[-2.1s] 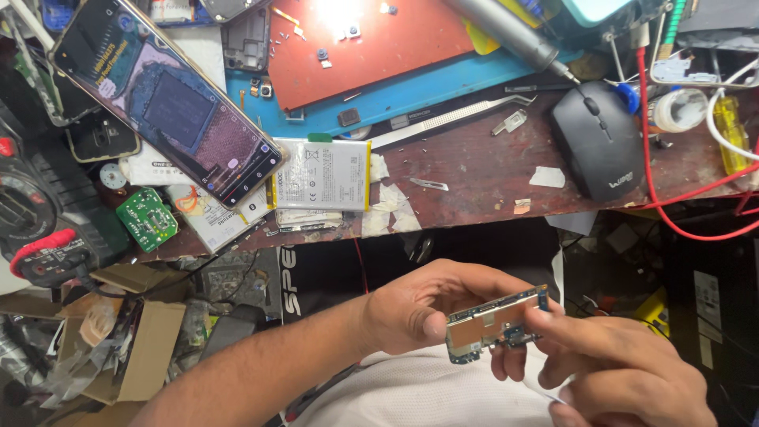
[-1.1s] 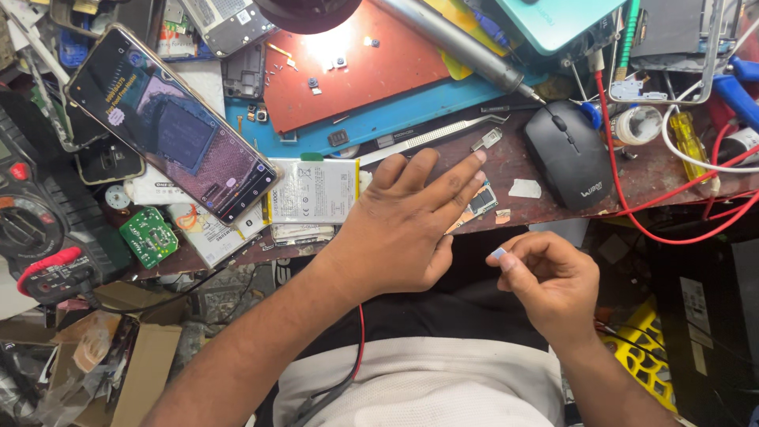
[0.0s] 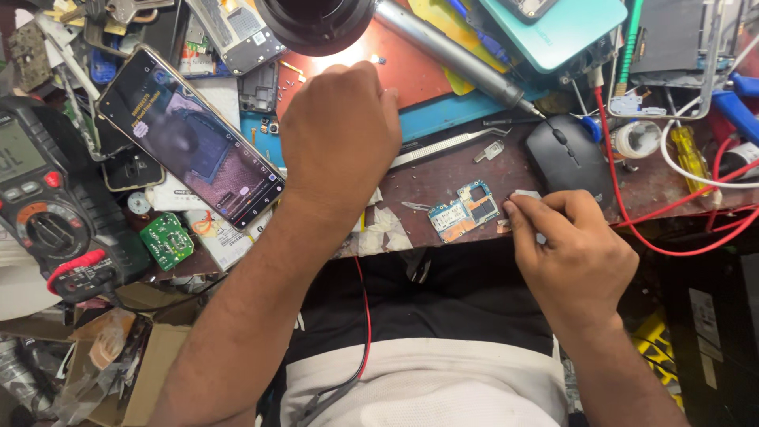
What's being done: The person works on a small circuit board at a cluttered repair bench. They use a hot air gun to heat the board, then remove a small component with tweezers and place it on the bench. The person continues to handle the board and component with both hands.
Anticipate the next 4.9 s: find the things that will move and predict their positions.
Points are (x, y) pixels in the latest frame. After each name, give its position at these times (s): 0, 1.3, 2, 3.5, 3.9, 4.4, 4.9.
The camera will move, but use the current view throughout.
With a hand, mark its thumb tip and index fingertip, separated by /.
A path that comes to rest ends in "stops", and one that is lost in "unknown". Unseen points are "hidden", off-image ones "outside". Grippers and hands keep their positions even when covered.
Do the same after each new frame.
left hand: (392, 89)/(367, 97) (388, 97)/(388, 100) (402, 90)/(409, 76) (437, 94)/(460, 65) (467, 179)/(465, 149) (459, 172)/(460, 157) (462, 170)/(484, 147)

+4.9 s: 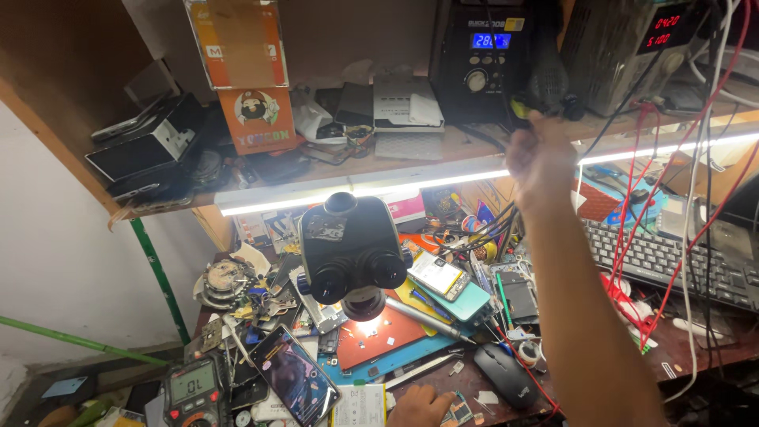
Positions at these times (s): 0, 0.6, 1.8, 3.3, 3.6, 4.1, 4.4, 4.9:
small blue circuit board with copper foil: (458, 409) (454, 417) outside stops
black hot air gun: (547, 71) hidden (499, 371) (535, 424) stops
left hand: (455, 402)/(466, 383) outside/(454, 398) outside outside/(430, 417) outside/(430, 416) outside/(428, 414) outside/(427, 416) outside/(427, 426)
right hand: (550, 109)/(535, 109) (620, 19)/(593, 10) (612, 360)/(540, 330) outside outside outside/(551, 424) stops

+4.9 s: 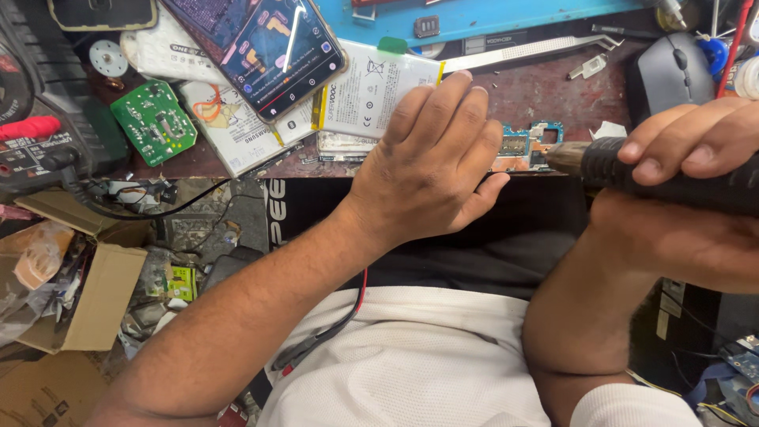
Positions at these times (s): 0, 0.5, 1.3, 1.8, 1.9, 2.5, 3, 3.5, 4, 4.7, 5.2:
left hand: (494, 175)/(478, 129) (484, 167)/(470, 151) (469, 171)/(467, 154) (466, 174)/(462, 157) (468, 174)/(462, 157) (472, 175)/(465, 165) (470, 185)/(464, 167) (467, 193)/(456, 173) (463, 191)/(461, 167) stops
right hand: outside/(699, 180) outside/(702, 174) outside/(708, 172) outside/(706, 171) outside/(709, 172) outside/(707, 168) outside/(708, 168) outside/(710, 169) outside/(714, 170) stops

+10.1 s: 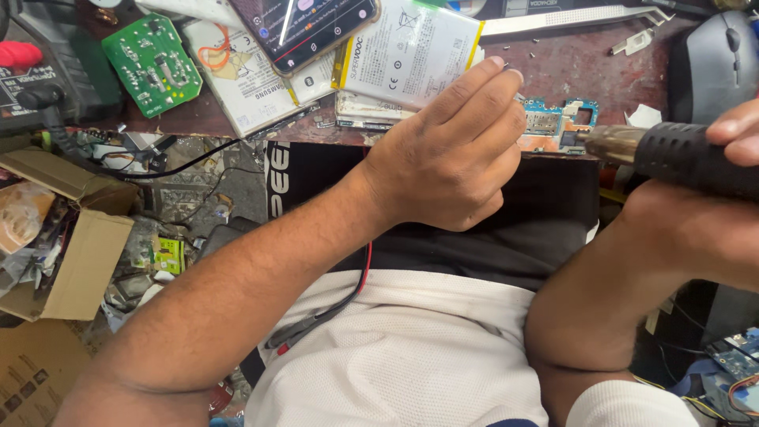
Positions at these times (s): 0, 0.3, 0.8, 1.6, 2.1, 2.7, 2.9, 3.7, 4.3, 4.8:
left hand: (481, 172)/(483, 142) (480, 171)/(480, 140) (481, 171)/(484, 138) (482, 171)/(479, 150) (483, 171)/(477, 155) (480, 171)/(471, 159) stops
right hand: outside/(746, 171) outside/(751, 167) outside/(747, 165) outside/(746, 155) outside/(748, 161) outside/(746, 173) outside/(746, 166) outside/(748, 167) outside/(758, 170) outside/(755, 163)

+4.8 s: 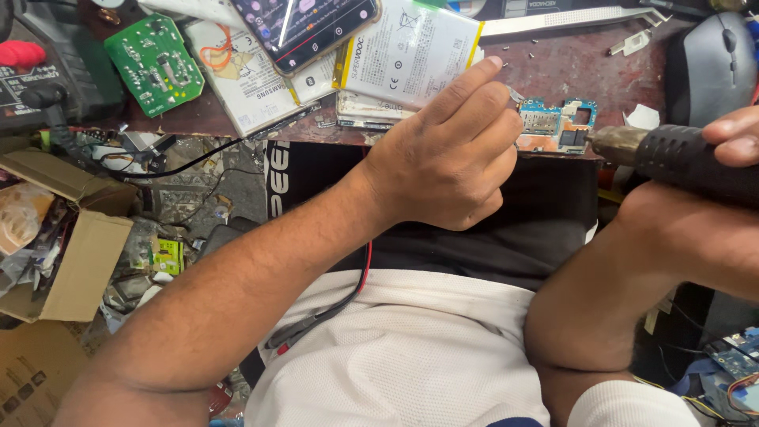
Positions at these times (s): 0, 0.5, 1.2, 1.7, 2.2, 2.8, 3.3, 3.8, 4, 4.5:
black hot air gun: (708, 164) (702, 168) (703, 165) (699, 173) outside outside outside outside outside outside
small scalpel blade: (516, 95) (515, 95) (516, 95) (515, 95) (501, 96) (489, 96) stops
left hand: (478, 173)/(469, 159) (477, 169)/(466, 159) (477, 171)/(468, 159) (476, 170)/(467, 158) (493, 164)/(507, 130) (494, 152)/(494, 118) (506, 157)/(489, 126) (502, 156)/(473, 137) stops
right hand: outside/(750, 163) outside/(748, 169) outside/(755, 168) outside/(736, 169) outside outside outside outside outside outside

